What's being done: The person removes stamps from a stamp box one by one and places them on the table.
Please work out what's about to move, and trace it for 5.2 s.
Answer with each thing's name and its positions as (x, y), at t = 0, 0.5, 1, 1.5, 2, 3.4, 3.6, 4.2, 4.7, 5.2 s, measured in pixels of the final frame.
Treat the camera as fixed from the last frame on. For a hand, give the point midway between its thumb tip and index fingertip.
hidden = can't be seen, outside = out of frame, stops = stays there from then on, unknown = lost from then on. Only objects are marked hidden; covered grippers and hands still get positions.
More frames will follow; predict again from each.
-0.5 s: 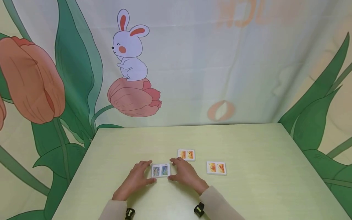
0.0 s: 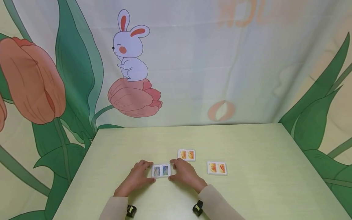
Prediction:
white stamp box base: (162, 170) (162, 170) (165, 173) (172, 177) (181, 180) (190, 183) stops
clear plastic lid: (162, 170) (162, 170) (165, 173) (172, 176) (181, 179) (190, 182) stops
blue-green stamp: (166, 170) (166, 170) (169, 173) (176, 177) (185, 180) (194, 183) stops
gray stamp: (157, 171) (157, 172) (160, 174) (167, 178) (176, 180) (186, 183) stops
left hand: (153, 165) (152, 165) (155, 168) (162, 171) (169, 173) (177, 176) stops
right hand: (167, 163) (167, 164) (169, 167) (176, 170) (184, 172) (191, 173) (189, 172) (183, 175) stops

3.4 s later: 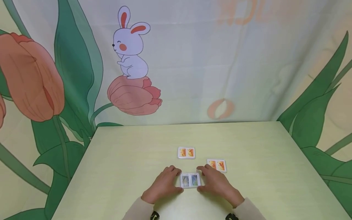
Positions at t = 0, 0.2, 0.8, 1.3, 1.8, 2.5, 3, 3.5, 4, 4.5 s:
right hand: (191, 171) (189, 169) (183, 172) (183, 172) (182, 173) (182, 173) (183, 172) (185, 172) (184, 172) (187, 168)

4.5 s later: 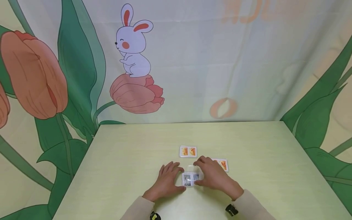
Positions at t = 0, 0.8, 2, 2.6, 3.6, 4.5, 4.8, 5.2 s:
clear plastic lid: (194, 173) (218, 164) (240, 165) (242, 167) hidden (243, 169) stops
right hand: (189, 167) (209, 157) (228, 158) (229, 161) (204, 154) (191, 163) stops

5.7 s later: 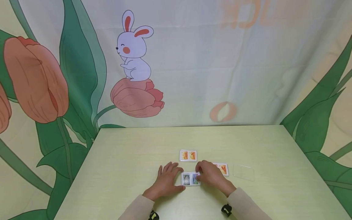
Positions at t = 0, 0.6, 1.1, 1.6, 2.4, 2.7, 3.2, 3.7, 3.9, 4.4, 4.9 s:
blue-green stamp: (195, 179) (196, 179) (196, 177) (201, 171) (208, 152) (209, 150) (208, 152) stops
right hand: (190, 168) (190, 165) (192, 164) (196, 158) (204, 142) (204, 140) (204, 143) (204, 143) (206, 142) (204, 145) (200, 151)

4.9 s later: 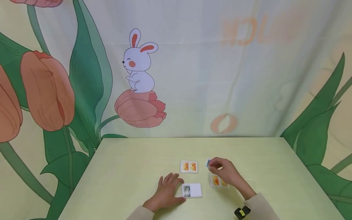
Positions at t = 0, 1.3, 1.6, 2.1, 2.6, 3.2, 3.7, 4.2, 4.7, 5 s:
right hand: (201, 161) (185, 175) (184, 177) stops

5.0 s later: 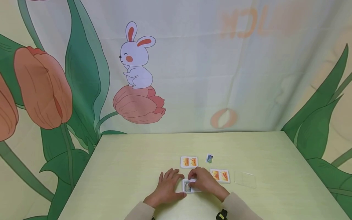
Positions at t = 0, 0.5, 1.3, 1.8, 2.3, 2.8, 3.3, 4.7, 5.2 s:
gray stamp: (188, 186) (188, 186) (188, 187) (188, 187) (190, 186) (194, 189) (196, 188) (203, 168) (212, 160)
right hand: (184, 175) (184, 175) (183, 176) (183, 177) (182, 178) (184, 176) (187, 178) (195, 159) (204, 151)

